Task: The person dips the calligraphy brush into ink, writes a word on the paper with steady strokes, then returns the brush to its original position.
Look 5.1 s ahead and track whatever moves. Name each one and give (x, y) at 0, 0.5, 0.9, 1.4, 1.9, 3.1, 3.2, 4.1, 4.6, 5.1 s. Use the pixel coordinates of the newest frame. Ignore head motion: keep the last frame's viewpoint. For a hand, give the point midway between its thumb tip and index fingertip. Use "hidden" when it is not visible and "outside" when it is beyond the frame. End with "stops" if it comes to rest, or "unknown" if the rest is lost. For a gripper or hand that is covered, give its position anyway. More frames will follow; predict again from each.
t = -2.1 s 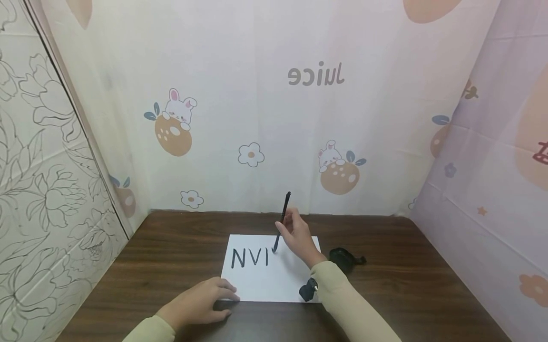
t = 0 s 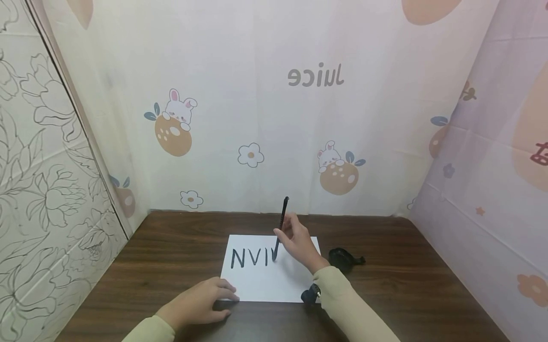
black calligraphy brush: (281, 228) (281, 230) (280, 230) (280, 231) (279, 231) (287, 218) stops
right hand: (286, 227) (286, 228) (285, 229) (285, 230) (284, 230) (293, 216) stops

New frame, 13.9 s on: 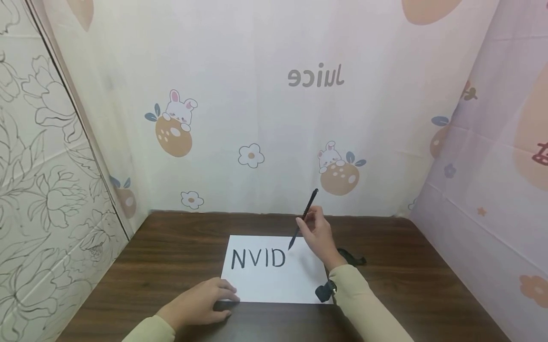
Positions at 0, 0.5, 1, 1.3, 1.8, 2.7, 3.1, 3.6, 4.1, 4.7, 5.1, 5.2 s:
black calligraphy brush: (303, 219) (304, 220) (303, 220) (302, 222) (301, 223) (300, 225) (300, 226) (299, 228) stops
right hand: (309, 217) (309, 219) (308, 219) (308, 220) (308, 221) (306, 224) (305, 225) (304, 227) stops

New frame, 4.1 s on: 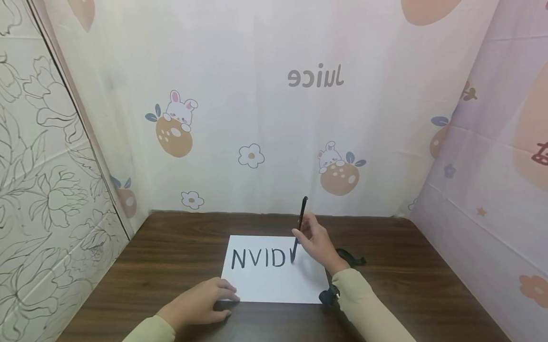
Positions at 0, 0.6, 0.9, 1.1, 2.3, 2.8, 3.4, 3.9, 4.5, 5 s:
black calligraphy brush: (299, 229) (298, 231) (298, 231) (298, 231) (302, 226) (308, 220) stops
right hand: (305, 228) (304, 230) (304, 230) (304, 230) (308, 223) (314, 218) stops

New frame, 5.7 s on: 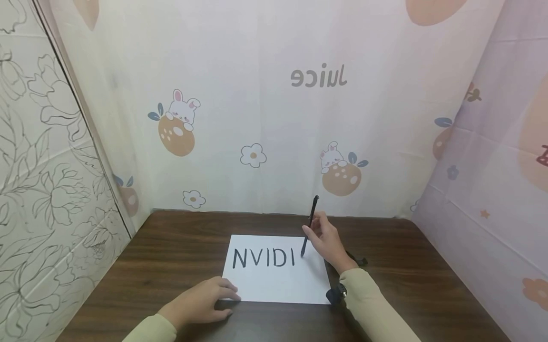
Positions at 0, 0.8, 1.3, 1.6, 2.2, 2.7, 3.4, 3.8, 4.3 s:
black calligraphy brush: (309, 226) (308, 229) (307, 230) (306, 231) (306, 231) (309, 225) (319, 218) stops
right hand: (316, 225) (313, 227) (312, 229) (311, 229) (311, 230) (315, 224) (325, 217) stops

